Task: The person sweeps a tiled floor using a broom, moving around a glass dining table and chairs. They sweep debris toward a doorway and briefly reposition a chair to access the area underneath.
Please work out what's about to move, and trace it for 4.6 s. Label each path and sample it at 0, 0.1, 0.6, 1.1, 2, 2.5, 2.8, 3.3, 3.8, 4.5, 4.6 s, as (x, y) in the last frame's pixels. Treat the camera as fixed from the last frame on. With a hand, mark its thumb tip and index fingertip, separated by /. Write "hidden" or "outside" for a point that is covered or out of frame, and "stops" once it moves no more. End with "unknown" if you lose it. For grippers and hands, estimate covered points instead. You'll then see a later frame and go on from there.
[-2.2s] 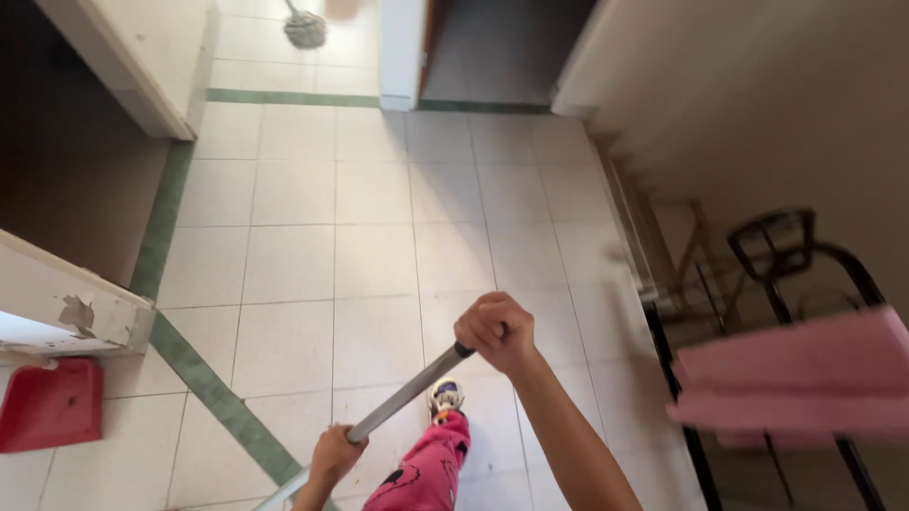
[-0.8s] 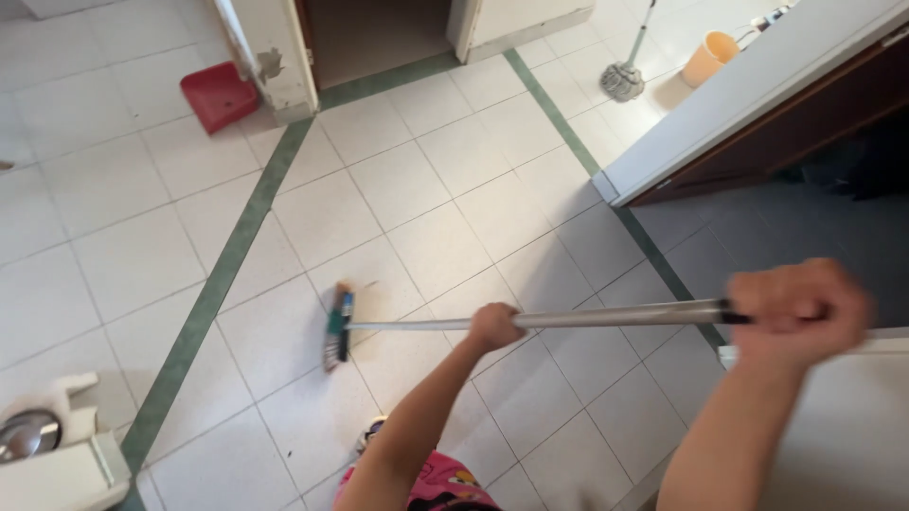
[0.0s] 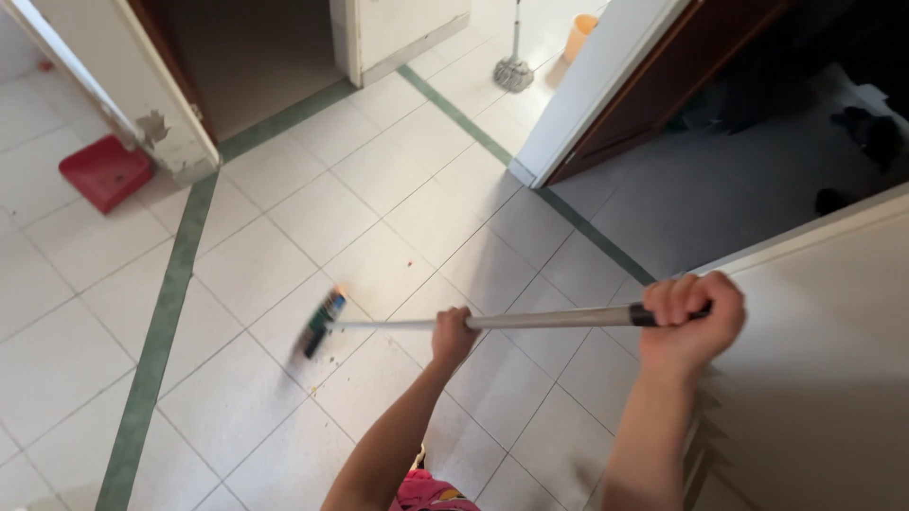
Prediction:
broom with silver handle and green head: (480, 322) (487, 326) (489, 306) (459, 344) (444, 350) (510, 290) (469, 292) outside (373, 447) outside outside
left hand: (479, 327)/(470, 322) (489, 330)/(482, 329) (506, 299)/(493, 303) (479, 329)/(463, 336) (453, 351)/(447, 338) (502, 290)/(498, 288) (457, 294)/(452, 294) outside (388, 388)/(379, 396) outside (314, 489)/(294, 490)
right hand: (712, 283)/(701, 316) (761, 302)/(746, 335) (627, 357)/(605, 372) (711, 379)/(682, 408) (695, 279)/(668, 307) (710, 177)/(712, 207) (663, 127)/(666, 162) (385, 391)/(404, 410) (431, 266)/(469, 284) outside (390, 473)/(387, 500)

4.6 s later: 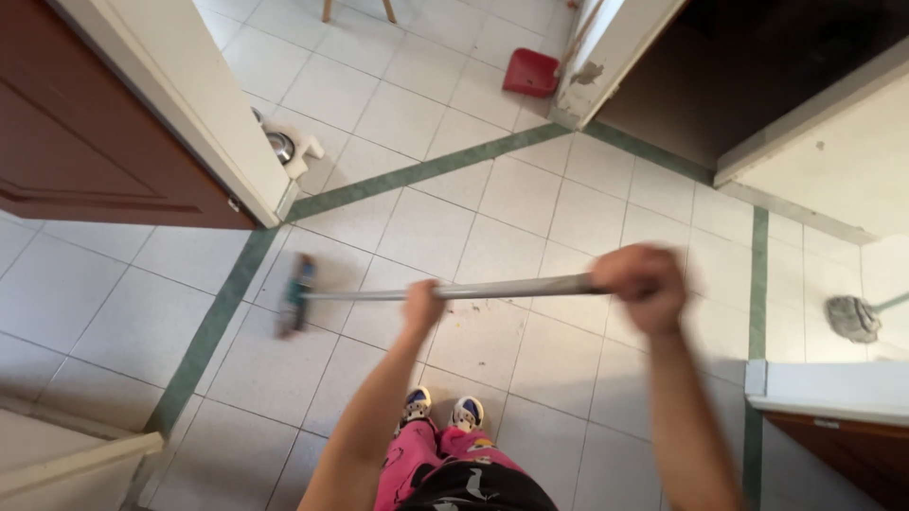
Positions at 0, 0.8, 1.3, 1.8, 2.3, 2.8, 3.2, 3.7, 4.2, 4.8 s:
broom with silver handle and green head: (447, 291) (377, 388) (584, 343) (519, 411) (609, 444) (626, 420) (754, 331) (734, 271) (745, 230) (795, 247)
left hand: (444, 300)/(437, 286) (386, 387)/(379, 382) (574, 326)/(558, 334) (495, 395)/(495, 396) (579, 405)/(576, 412) (594, 395)/(573, 396) (688, 314)/(676, 328) (661, 268)/(652, 278) (674, 236)/(659, 240) (727, 259)/(706, 260)
right hand: (638, 275)/(604, 289) (542, 310)/(548, 340) outside (794, 330)/(759, 356) outside (848, 304)/(848, 326) outside outside outside outside

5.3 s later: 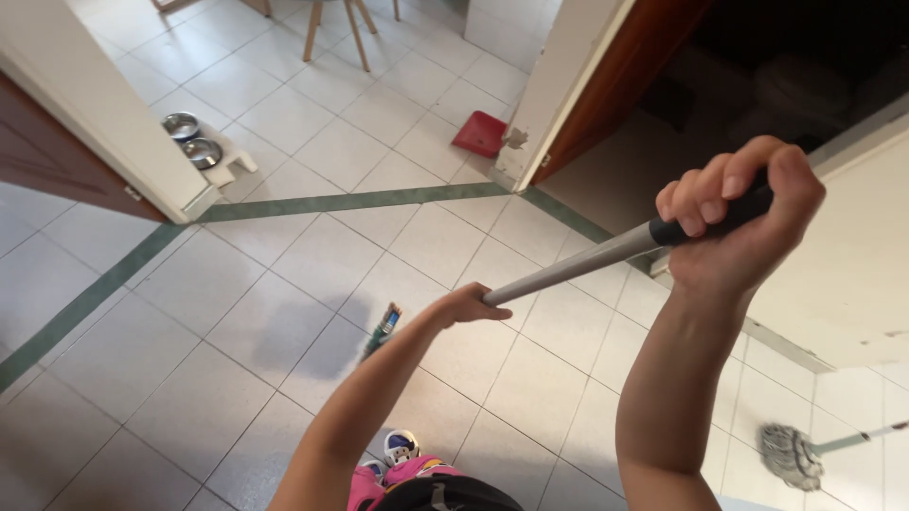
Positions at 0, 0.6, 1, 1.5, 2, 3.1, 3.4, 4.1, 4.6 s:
broom with silver handle and green head: (494, 297) (298, 212) (142, 111) (68, 27) outside hidden hidden hidden hidden
left hand: (509, 316)/(495, 312) (328, 228)/(319, 211) (202, 144)/(194, 143) (113, 75)/(101, 71) (81, 28)/(64, 33) (338, 23)/(343, 21) outside outside outside
right hand: (767, 160)/(733, 198) (339, 86)/(342, 112) outside outside outside outside outside outside outside

